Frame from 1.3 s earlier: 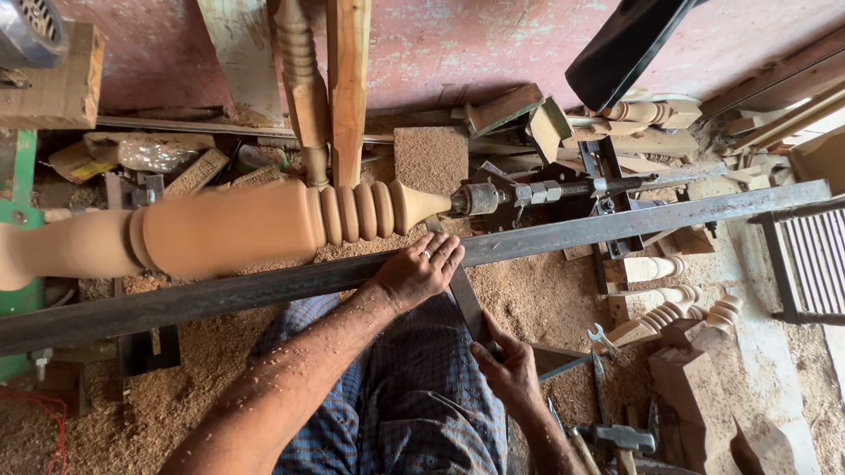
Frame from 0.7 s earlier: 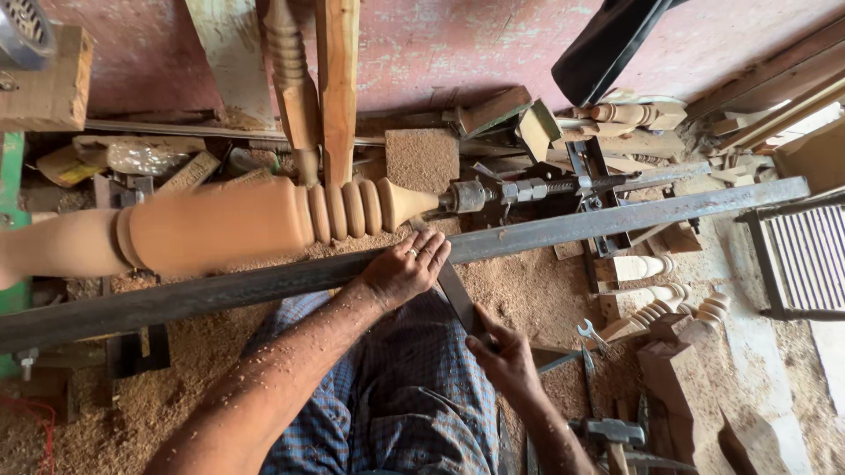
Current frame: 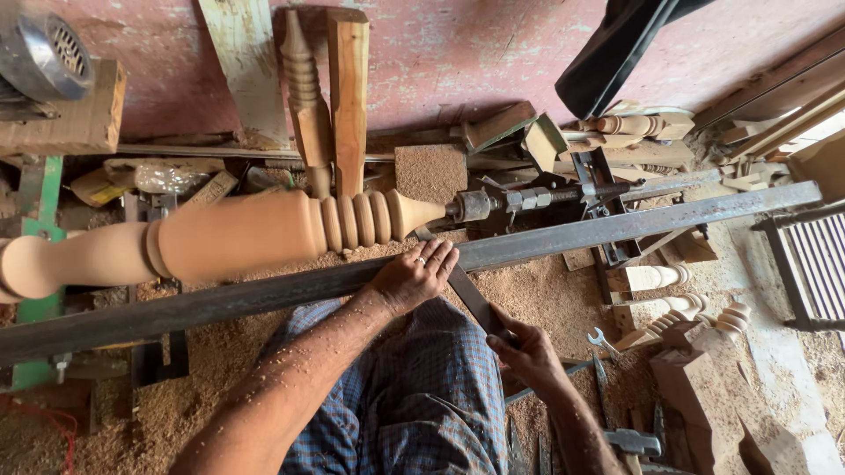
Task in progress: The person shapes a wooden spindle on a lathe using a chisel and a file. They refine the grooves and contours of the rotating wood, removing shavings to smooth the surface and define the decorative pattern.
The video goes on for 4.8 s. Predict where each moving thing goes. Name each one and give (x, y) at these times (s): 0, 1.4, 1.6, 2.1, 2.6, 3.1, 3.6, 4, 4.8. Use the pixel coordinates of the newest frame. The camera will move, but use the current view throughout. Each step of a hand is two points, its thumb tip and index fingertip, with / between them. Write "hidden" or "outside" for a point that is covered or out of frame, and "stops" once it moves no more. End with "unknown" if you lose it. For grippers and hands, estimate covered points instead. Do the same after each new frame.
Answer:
wide flat steel chisel: (473, 300) (457, 301) (457, 297) (468, 300) (541, 442) outside (511, 472) stops
narrow chisel with teal band: hidden hidden hidden hidden hidden outside outside outside (422, 322)
left hand: (440, 263)/(453, 249) (432, 259)/(459, 246) (429, 259)/(461, 245) (435, 270)/(469, 246) (393, 407)/(402, 383) (400, 383)/(401, 363) (369, 378)/(351, 392) (397, 432)/(386, 430) (394, 303)/(423, 278)
right hand: (490, 342)/(491, 311) (458, 347)/(474, 317) (459, 345)/(475, 315) (471, 347)/(483, 322) outside outside outside outside (440, 327)/(430, 318)

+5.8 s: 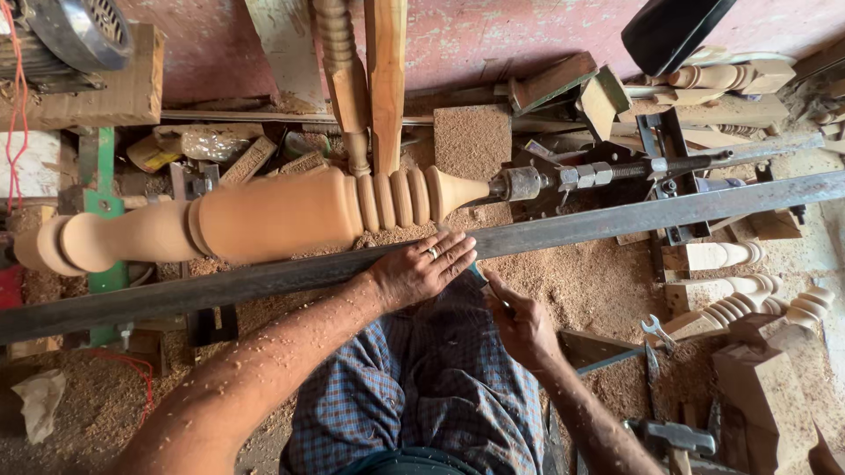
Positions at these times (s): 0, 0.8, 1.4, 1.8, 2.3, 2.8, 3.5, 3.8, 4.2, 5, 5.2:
narrow chisel with teal band: (478, 277) (441, 304) (451, 300) (482, 278) (458, 284) (430, 302) (442, 300) (418, 301) (417, 302) (447, 281) (452, 277)
left hand: (451, 271)/(472, 251) (451, 272)/(463, 252) (431, 277)/(456, 266) (433, 266)/(467, 255) (439, 266)/(456, 254) (435, 270)/(449, 256) (428, 281)/(444, 261) (411, 274)/(435, 253) (405, 272)/(431, 252) (412, 266)/(439, 249) (413, 263)/(442, 248)
right hand: (491, 301)/(491, 276) (434, 312)/(446, 283) (446, 304)/(456, 277) (489, 291)/(483, 265) (462, 304)/(462, 280) (419, 302)/(432, 276) (433, 313)/(449, 284) (409, 302)/(429, 271) (400, 300)/(423, 272) (443, 302)/(442, 269) (453, 300)/(448, 269)

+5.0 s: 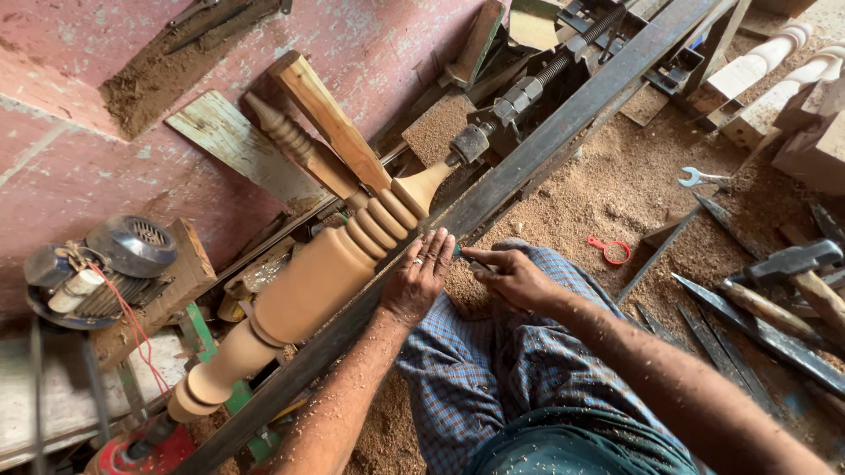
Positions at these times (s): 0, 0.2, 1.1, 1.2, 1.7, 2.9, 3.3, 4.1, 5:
narrow chisel with teal band: (462, 255) (464, 249) (452, 276) (451, 275) (486, 252) (477, 262) (487, 241) (473, 268) (463, 271)
left hand: (437, 261)/(449, 235) (436, 258)/(450, 233) (441, 255)/(441, 237) (441, 254)/(441, 237) (466, 251)/(469, 219) (461, 248)/(466, 226) (454, 255)/(466, 230) (457, 256)/(455, 236) (448, 275)/(453, 247)
right hand: (475, 274)/(461, 249) (482, 267)/(467, 246) (448, 292)/(446, 257) (447, 291)/(446, 258) (503, 254)/(486, 236) (478, 277)/(470, 253) (500, 245)/(481, 232) (476, 282)/(467, 258) (466, 294)/(464, 259)

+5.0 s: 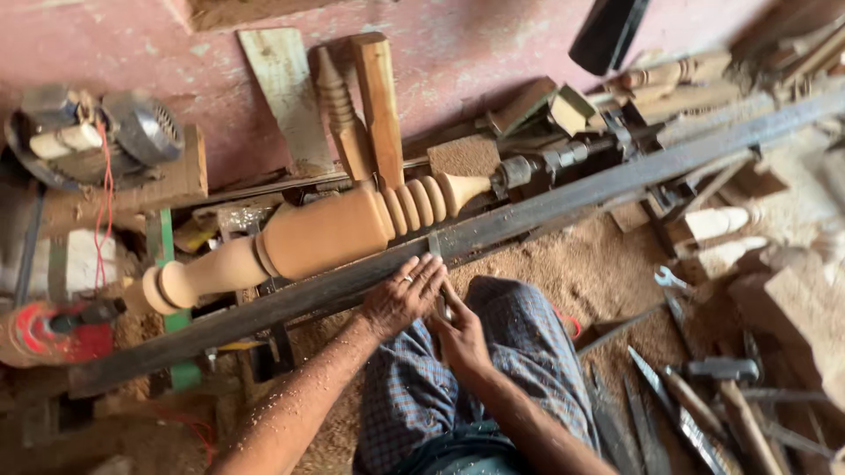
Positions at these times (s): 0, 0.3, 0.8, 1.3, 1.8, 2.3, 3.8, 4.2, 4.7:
narrow chisel with teal band: (440, 290) (420, 294) (422, 298) (443, 284) (452, 270) (448, 274) (484, 263) (477, 257) (473, 269)
left hand: (425, 289)/(439, 266) (413, 288)/(428, 264) (411, 283)/(427, 262) (416, 278)/(435, 258) (421, 275)/(442, 254) (425, 274)/(442, 253) (451, 269)/(470, 247) (453, 267)/(463, 248) (453, 270)/(459, 253)
right hand: (435, 312)/(445, 280) (412, 304)/(424, 278) (416, 305)/(425, 280) (444, 303)/(440, 278) (466, 287)/(454, 266) (454, 290)/(448, 267) (495, 277)/(484, 259) (494, 270)/(481, 257) (484, 285)/(474, 271)

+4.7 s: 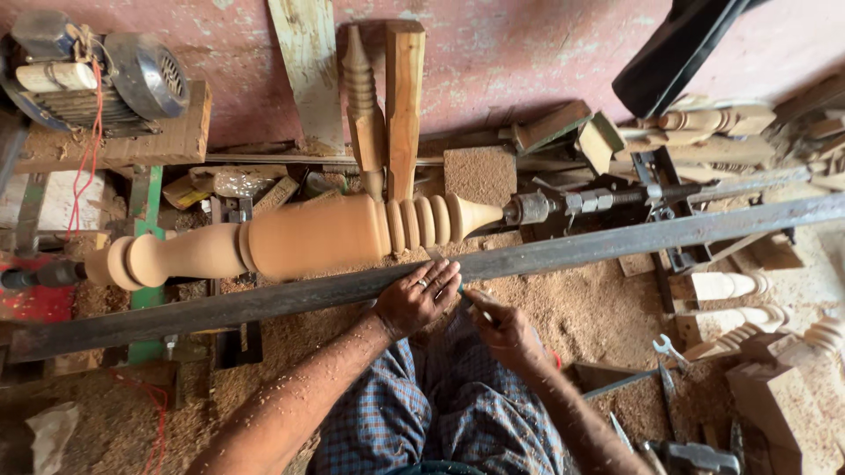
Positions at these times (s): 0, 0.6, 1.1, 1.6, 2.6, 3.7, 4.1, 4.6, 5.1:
narrow chisel with teal band: (466, 293) (450, 313) (460, 299) (461, 295) (414, 308) (402, 310) (405, 310) (423, 301) (445, 292)
left hand: (445, 290)/(455, 273) (442, 292)/(445, 278) (433, 288)/(454, 276) (438, 288)/(452, 274) (416, 297)/(432, 285) (399, 294)/(425, 276) (397, 291)/(423, 274) (402, 288)/(431, 271) (409, 286)/(439, 267)
right hand: (474, 312)/(467, 293) (443, 323)/(448, 301) (463, 321)/(460, 293) (469, 313)/(462, 289) (403, 314)/(415, 293) (391, 316)/(413, 289) (394, 323)/(412, 293) (419, 322)/(425, 292) (452, 312)/(445, 282)

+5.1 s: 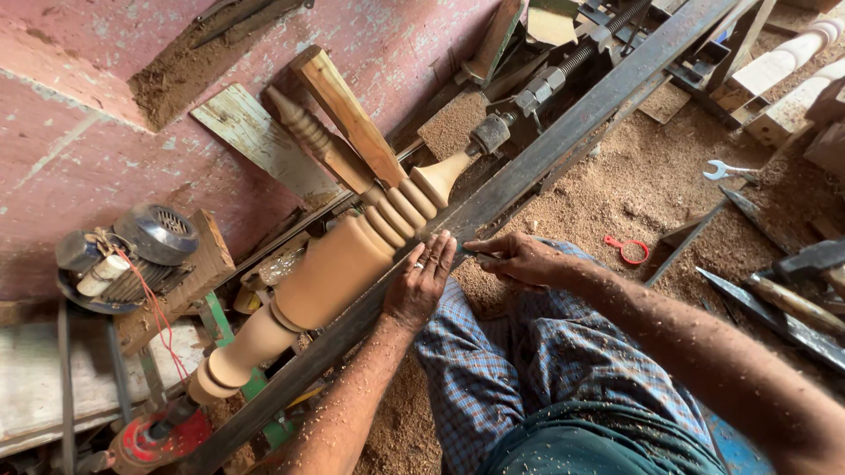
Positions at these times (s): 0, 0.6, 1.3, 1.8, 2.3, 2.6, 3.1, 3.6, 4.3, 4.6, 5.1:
narrow chisel with teal band: (467, 253) (459, 260) (443, 288) (490, 264) (485, 232) (483, 237) (485, 252) (472, 273) (480, 271) (465, 277) (484, 268)
left hand: (436, 266)/(448, 236) (436, 267)/(445, 240) (433, 274)/(438, 252) (462, 264)/(466, 237) (455, 250)/(466, 228) (459, 250)/(460, 229) (466, 249)/(462, 238) (466, 252)/(461, 236) (458, 264)/(466, 243) (458, 270)/(457, 245) (466, 262)/(464, 236)
right hand: (482, 267)/(464, 244) (470, 278)/(459, 257) (438, 299)/(440, 264) (507, 273)/(488, 260) (514, 239)/(496, 224) (512, 246)/(495, 229) (498, 267)/(488, 246) (468, 291)/(468, 257) (484, 296)/(480, 257) (462, 297)/(461, 264) (488, 282)/(478, 252)

